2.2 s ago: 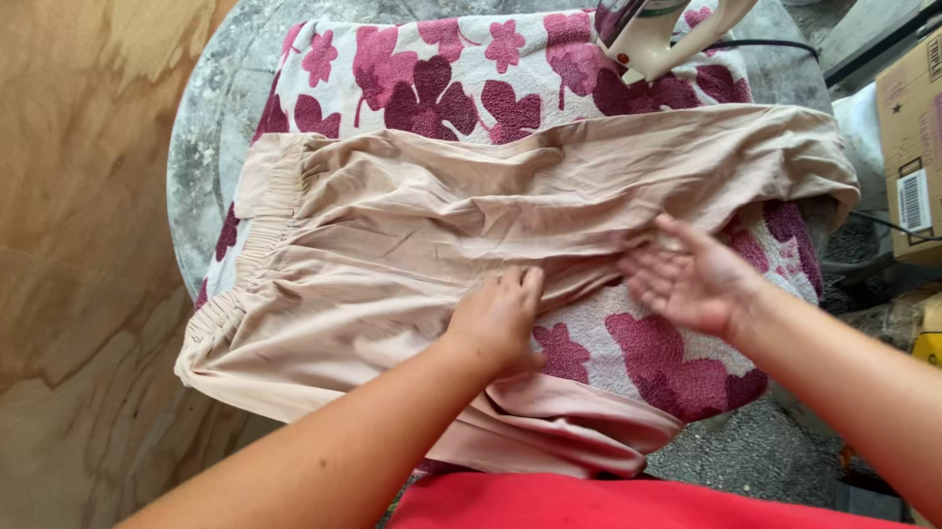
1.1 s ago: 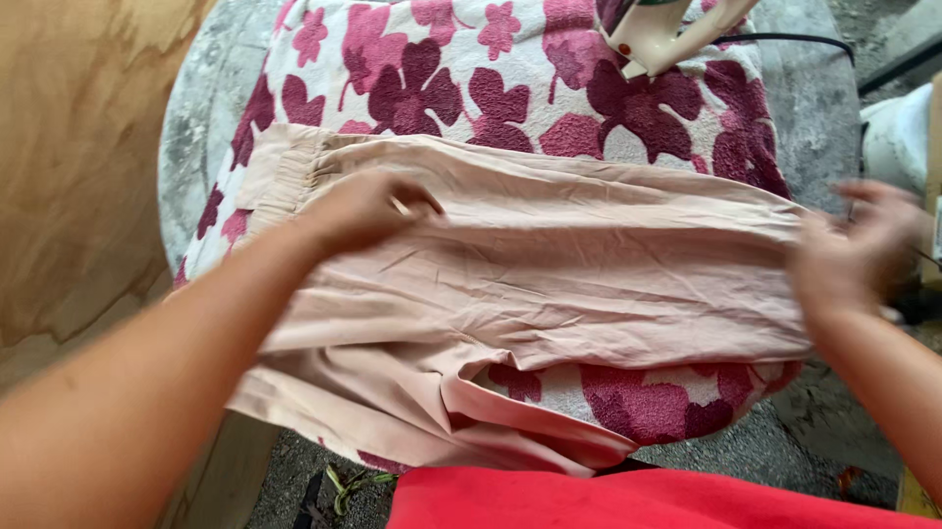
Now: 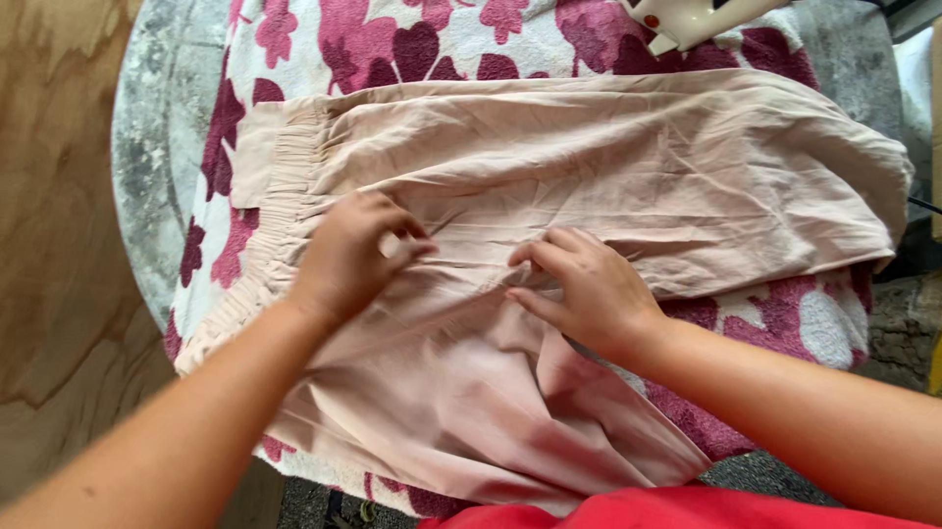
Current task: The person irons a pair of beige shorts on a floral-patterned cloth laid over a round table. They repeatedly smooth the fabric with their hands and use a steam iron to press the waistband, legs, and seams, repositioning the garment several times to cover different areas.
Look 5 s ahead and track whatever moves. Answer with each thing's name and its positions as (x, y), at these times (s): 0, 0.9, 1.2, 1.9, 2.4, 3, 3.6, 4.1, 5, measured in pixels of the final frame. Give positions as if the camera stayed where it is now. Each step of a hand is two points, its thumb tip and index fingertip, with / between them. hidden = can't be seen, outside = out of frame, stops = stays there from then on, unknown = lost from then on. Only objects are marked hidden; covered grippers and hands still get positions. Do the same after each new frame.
beige trousers: (493, 264) (490, 276) (499, 257) (452, 335) (583, 91) (477, 132) (474, 158) (503, 220) (498, 184)
left hand: (428, 250)/(413, 237) (291, 190)/(252, 184) (321, 184)/(250, 172) (164, 57)/(212, 62) (192, 14)/(193, 7) (224, 242)/(245, 238) (249, 322)/(220, 317) (512, 187)/(530, 154) (366, 366)/(369, 326)
right hand: (515, 300)/(522, 272) (707, 224)/(717, 221) (753, 126)/(802, 57) (691, 416)/(692, 375) outside (718, 267)/(730, 224) (778, 116)/(797, 125) (812, 206)/(892, 165) (654, 274)/(648, 239)

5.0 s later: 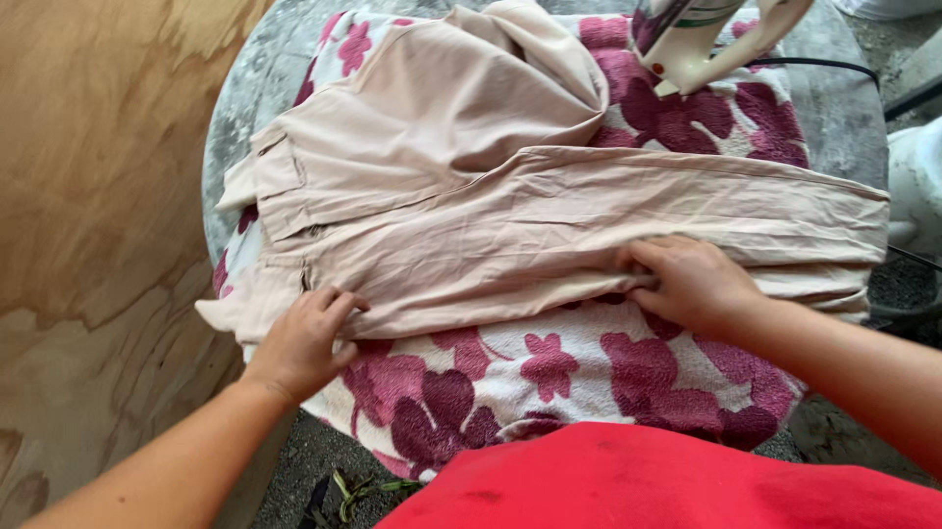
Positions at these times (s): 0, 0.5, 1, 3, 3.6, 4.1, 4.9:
beige trousers: (493, 198) (477, 219) (508, 219) (525, 189) (443, 189) (403, 192) (386, 193)
white steam iron: (706, 37) (706, 37) (706, 37) hidden (509, 259) (472, 228) (453, 223)
left hand: (355, 343)/(364, 307) (310, 281)/(299, 262) (549, 177)/(562, 164) (346, 210)/(306, 225) (341, 215)/(325, 223) (311, 232)/(304, 239) (322, 295)/(308, 251)
right hand: (625, 296)/(623, 265) (672, 213)/(686, 188) (683, 217)/(702, 185) unknown

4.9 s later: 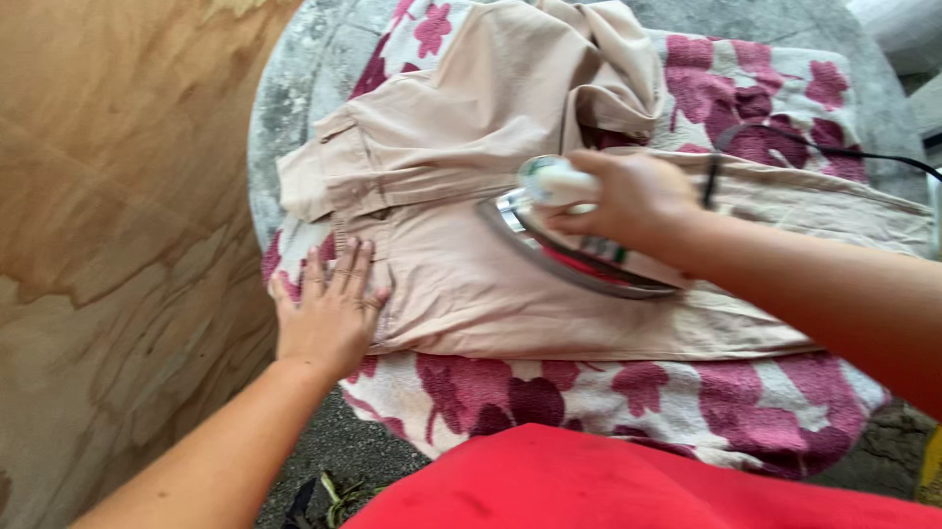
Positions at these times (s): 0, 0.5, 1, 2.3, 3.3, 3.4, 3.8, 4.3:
beige trousers: (508, 184) (508, 184) (508, 184) (528, 208) (517, 216) (517, 205) (484, 197) (492, 185)
white steam iron: (581, 235) (623, 241) (626, 294) (674, 344) (497, 339) (449, 344) (481, 297) (461, 294)
left hand: (383, 293)/(369, 244) (397, 289)/(377, 241) (394, 287)/(373, 239) (349, 257)/(328, 269) (357, 271)/(371, 295) (355, 267)/(373, 304) (359, 267)/(372, 311) (369, 266)/(370, 309)
right hand: (553, 226)/(573, 168) (602, 242)/(609, 178) (576, 279)/(604, 210) (648, 327)/(687, 266) (517, 376)/(474, 308) (474, 385)/(419, 331) (496, 328)/(446, 276) (483, 324)/(433, 280)

